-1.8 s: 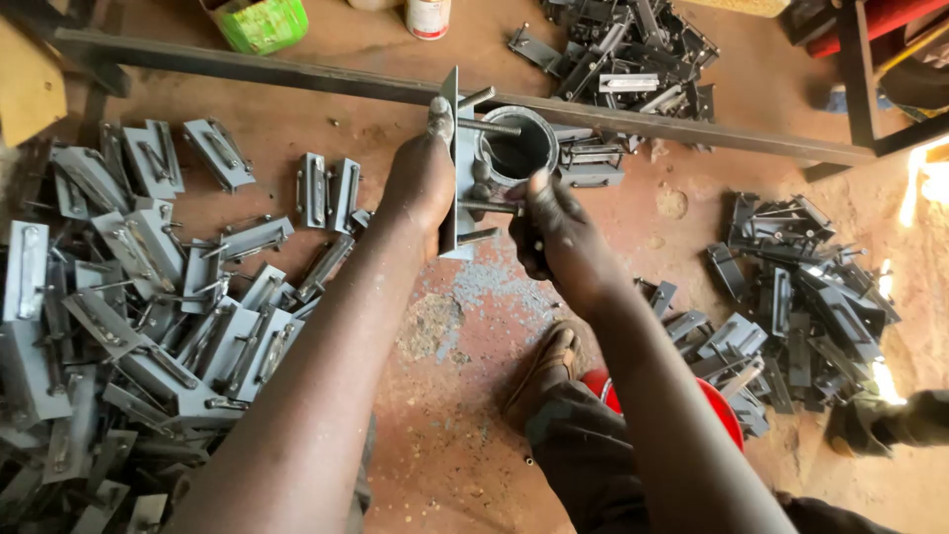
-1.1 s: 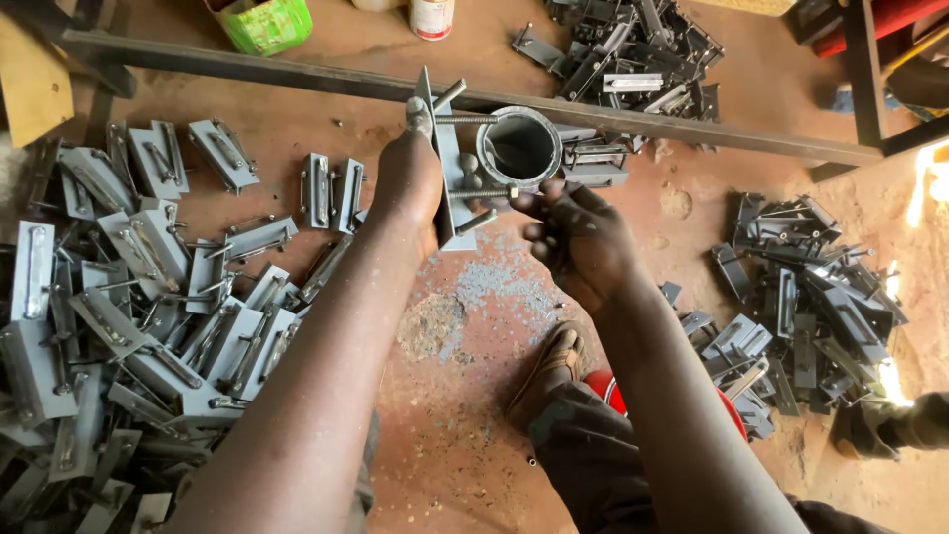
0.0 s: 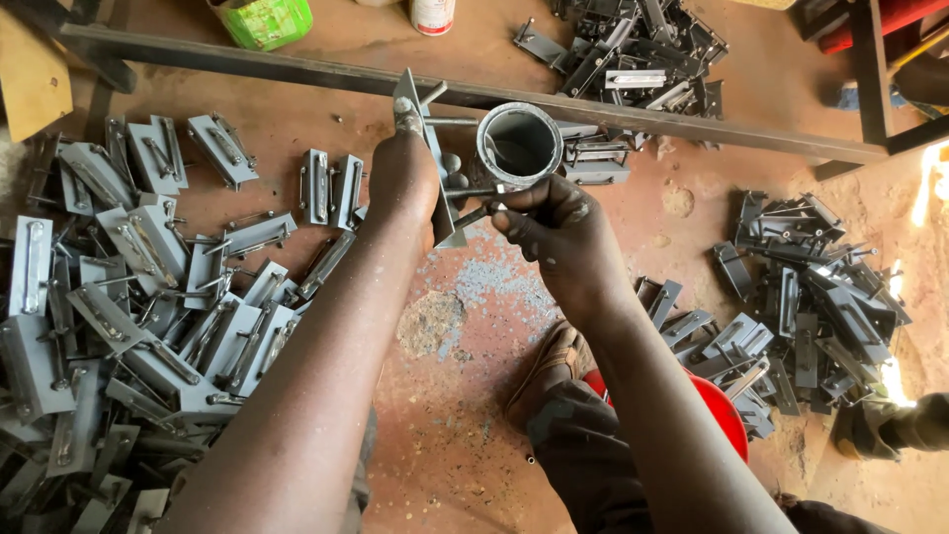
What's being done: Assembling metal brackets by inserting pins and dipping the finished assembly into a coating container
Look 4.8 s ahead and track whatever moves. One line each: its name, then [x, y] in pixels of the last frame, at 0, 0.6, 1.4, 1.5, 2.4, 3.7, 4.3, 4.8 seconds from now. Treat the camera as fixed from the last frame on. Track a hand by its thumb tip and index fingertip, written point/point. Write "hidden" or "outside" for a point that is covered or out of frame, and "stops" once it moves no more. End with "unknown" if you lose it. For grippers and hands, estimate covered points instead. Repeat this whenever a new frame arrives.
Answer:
left hand: [427, 113]/[438, 141] [433, 119]/[455, 148] [445, 126]/[459, 151] [446, 125]/[460, 150] [443, 122]/[457, 152] [454, 118]/[465, 153] stops
right hand: [497, 218]/[507, 206] [478, 237]/[491, 210] [489, 198]/[501, 267] [492, 198]/[491, 244] [464, 232]/[485, 230] [472, 216]/[491, 230] [469, 219]/[496, 253] [465, 241]/[487, 241]

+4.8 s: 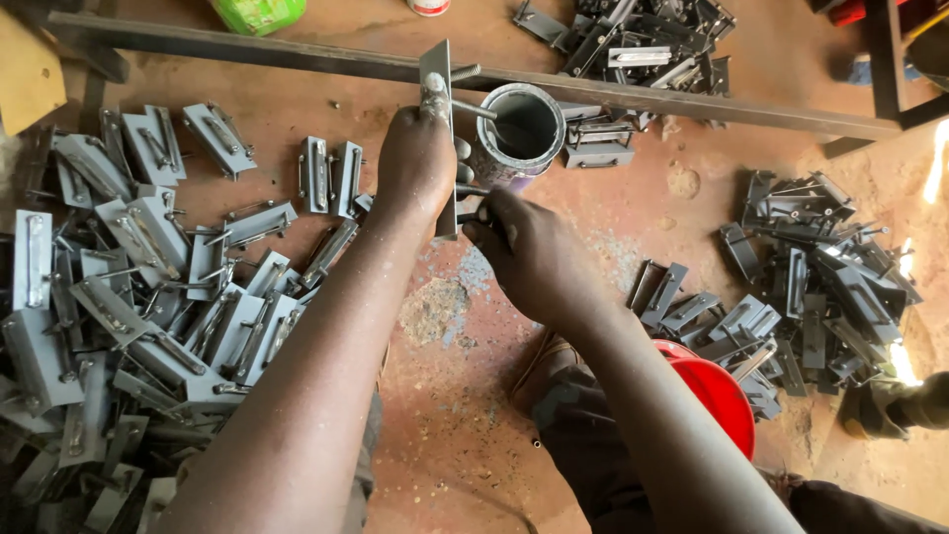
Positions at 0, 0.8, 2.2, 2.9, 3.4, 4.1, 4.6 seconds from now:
grey metal bracket with four bolts: [446, 142] [463, 155] [487, 174] [487, 175] [487, 176] stops
small steel nut: hidden [519, 207] [530, 234] [534, 233] [532, 237] [532, 236] [531, 244]
small steel nut: hidden [494, 227] [502, 252] [504, 250] [501, 254] stops
left hand: [451, 100]/[465, 132] [459, 103]/[484, 152] [505, 112]/[515, 164] [505, 112]/[516, 166] [509, 113]/[520, 166] [517, 114]/[525, 169] [511, 118]/[519, 175]
right hand: [463, 228]/[485, 228] [568, 172]/[570, 154] [557, 160]/[567, 165] [557, 164]/[564, 151] [555, 166]/[562, 154] [554, 157]/[555, 170] [572, 139]/[547, 168]

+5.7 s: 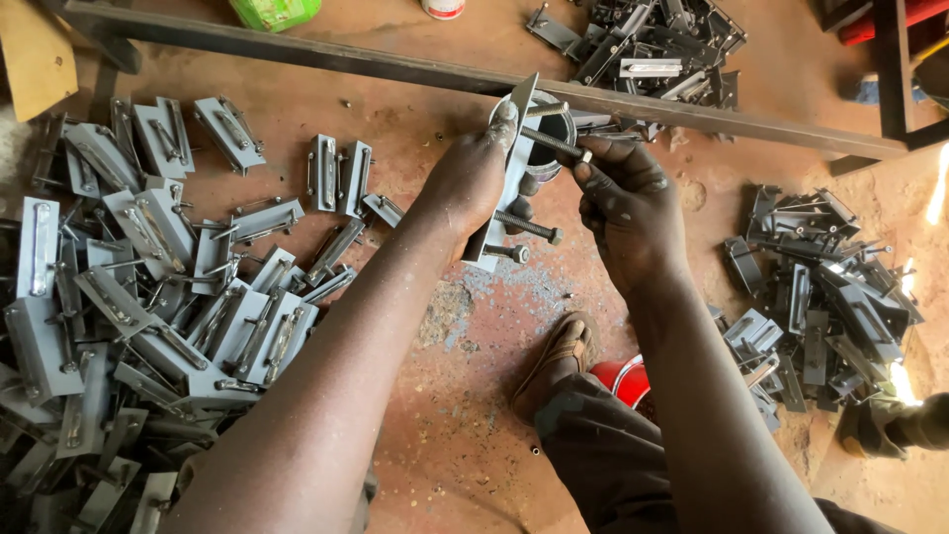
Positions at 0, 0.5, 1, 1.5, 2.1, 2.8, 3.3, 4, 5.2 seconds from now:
small steel nut: [586, 156] [580, 166] [584, 163] [579, 169] [584, 168] [585, 163] [581, 176] [591, 163] [589, 167]
right hand: [579, 167]/[584, 151] [589, 155]/[576, 174] [585, 164]/[581, 160] [584, 166]/[576, 170] [595, 166]/[581, 176] [598, 151]/[572, 181] [590, 163]/[577, 184] [585, 177]/[583, 155] [589, 176]/[589, 163]

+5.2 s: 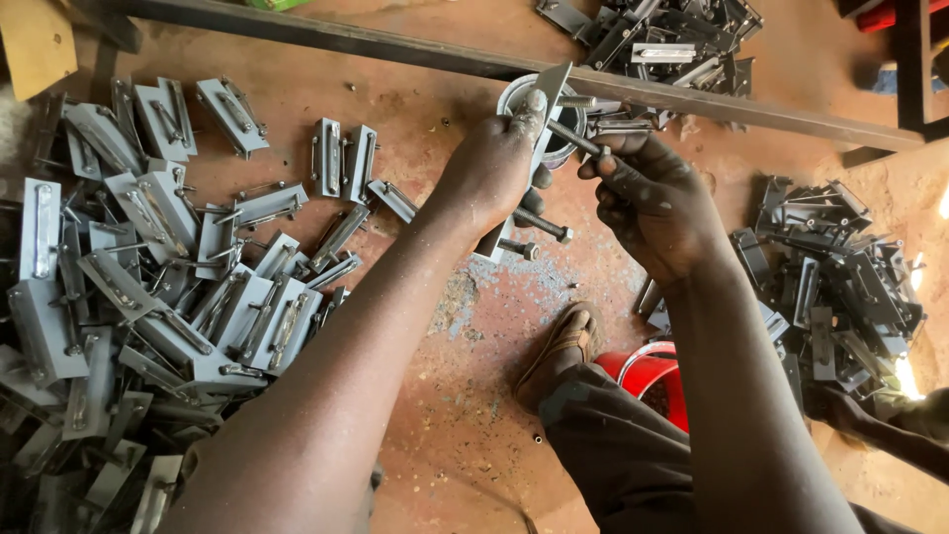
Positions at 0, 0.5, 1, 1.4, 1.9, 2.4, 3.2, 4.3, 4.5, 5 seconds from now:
grey metal bracket with four bolts: [528, 163] [527, 160] [531, 168] [527, 161] [526, 165] [528, 165] [544, 152] [537, 152] [542, 151] [536, 161]
left hand: [546, 105]/[548, 158] [538, 101]/[547, 154] [541, 106]/[551, 157] [541, 104]/[559, 154] [536, 99]/[549, 160] [536, 105]/[551, 161] [558, 97]/[557, 147] [553, 90]/[558, 130] [556, 97]/[563, 136] [546, 107]/[554, 156]
right hand: [603, 162]/[603, 149] [612, 143]/[600, 151] [608, 153]/[596, 157] [605, 148]/[600, 146] [608, 145]/[582, 172] [614, 134]/[589, 170] [648, 123]/[595, 188] [625, 132]/[591, 168] [650, 125]/[607, 196] [620, 130]/[599, 179]

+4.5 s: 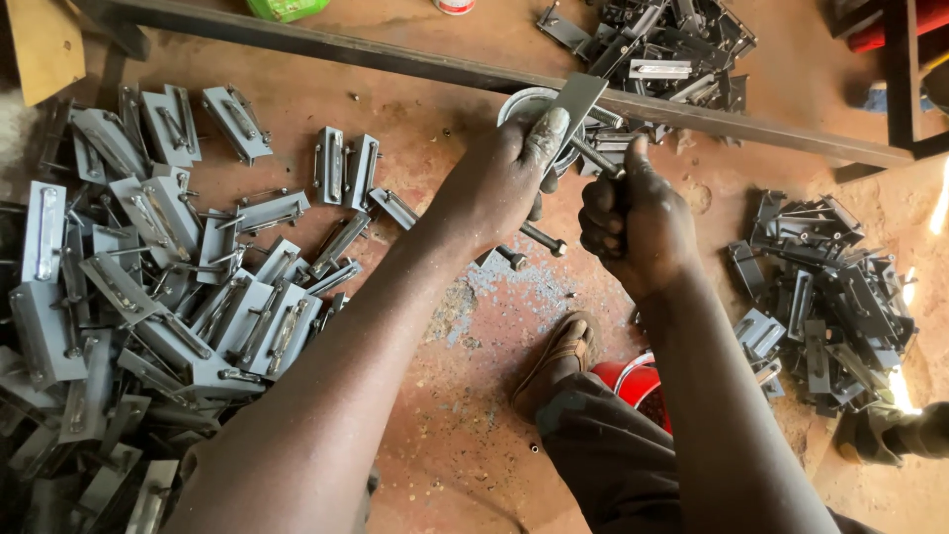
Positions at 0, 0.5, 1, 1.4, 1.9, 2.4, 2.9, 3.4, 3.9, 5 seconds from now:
grey metal bracket with four bolts: [543, 163] [536, 173] [537, 167] [532, 163] [538, 163] [535, 163] [487, 154] [509, 204] [514, 218] [515, 212]
small steel nut: [559, 248] [567, 250] [561, 248] [542, 248] [548, 245] [528, 248] [534, 209] [525, 270] [536, 282] [539, 276]
small steel nut: [519, 261] [525, 265] [518, 261] [499, 259] [506, 257] [486, 257] [507, 228] [495, 278] [504, 287] [510, 282]
small steel nut: [618, 174] [606, 161] [609, 162] hidden hidden hidden [551, 129] [568, 208] [580, 223] [580, 215]
left hand: [556, 112]/[563, 150] [547, 122]/[554, 169] [550, 106]/[550, 171] [554, 118]/[548, 156] [555, 114]/[554, 153] [548, 124]/[537, 153] [492, 119]/[497, 158] [524, 162]/[515, 194] [543, 161]/[533, 208] [543, 150]/[525, 192]
right hand: [646, 140]/[605, 207] [618, 144]/[598, 191] [621, 142]/[619, 195] [619, 146]/[606, 208] [629, 141]/[584, 192] [605, 153]/[587, 204] [610, 194]/[605, 194] [641, 148]/[608, 156] [586, 166]/[595, 151] [583, 182]/[585, 162]

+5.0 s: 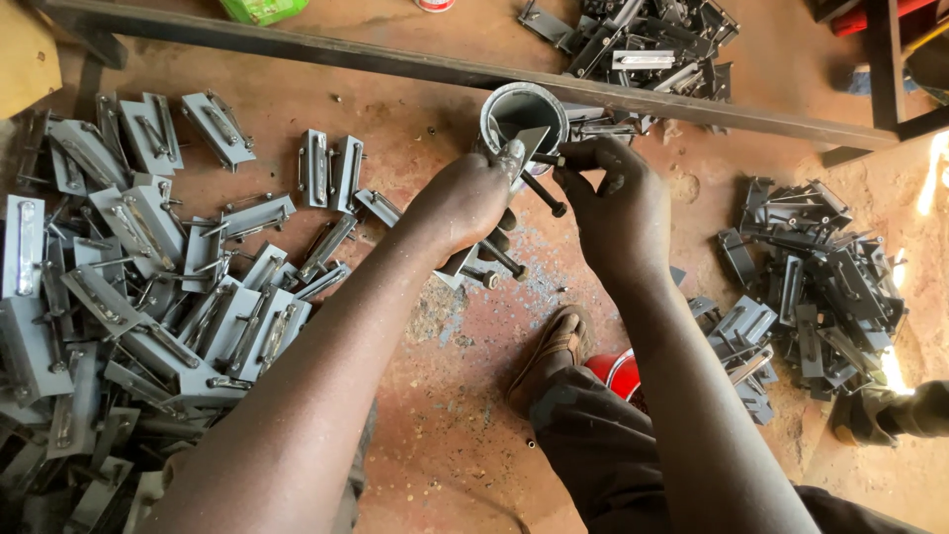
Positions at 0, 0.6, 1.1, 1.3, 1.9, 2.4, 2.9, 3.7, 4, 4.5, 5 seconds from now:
grey metal bracket with four bolts: [494, 208] [497, 211] [498, 208] [497, 209] [497, 207] [495, 207] [484, 186] [652, 112] hidden hidden hidden
left hand: [518, 144]/[504, 187] [525, 141]/[509, 185] [525, 151]/[515, 194] [526, 152]/[511, 193] [523, 149]/[512, 193] [523, 148]/[512, 192] [500, 137]/[471, 154] [567, 200]/[522, 196] [568, 222]/[544, 214] [246, 281]/[248, 290] [246, 320]/[214, 311]
right hand: [561, 175]/[561, 155] [557, 154]/[580, 151] [552, 167]/[572, 162] [550, 160]/[572, 153] [546, 175]/[569, 156] [547, 162]/[571, 157] [537, 168]/[543, 183] [692, 121]/[676, 127] [636, 122]/[619, 132] [456, 230]/[457, 235] [461, 244]/[464, 245]

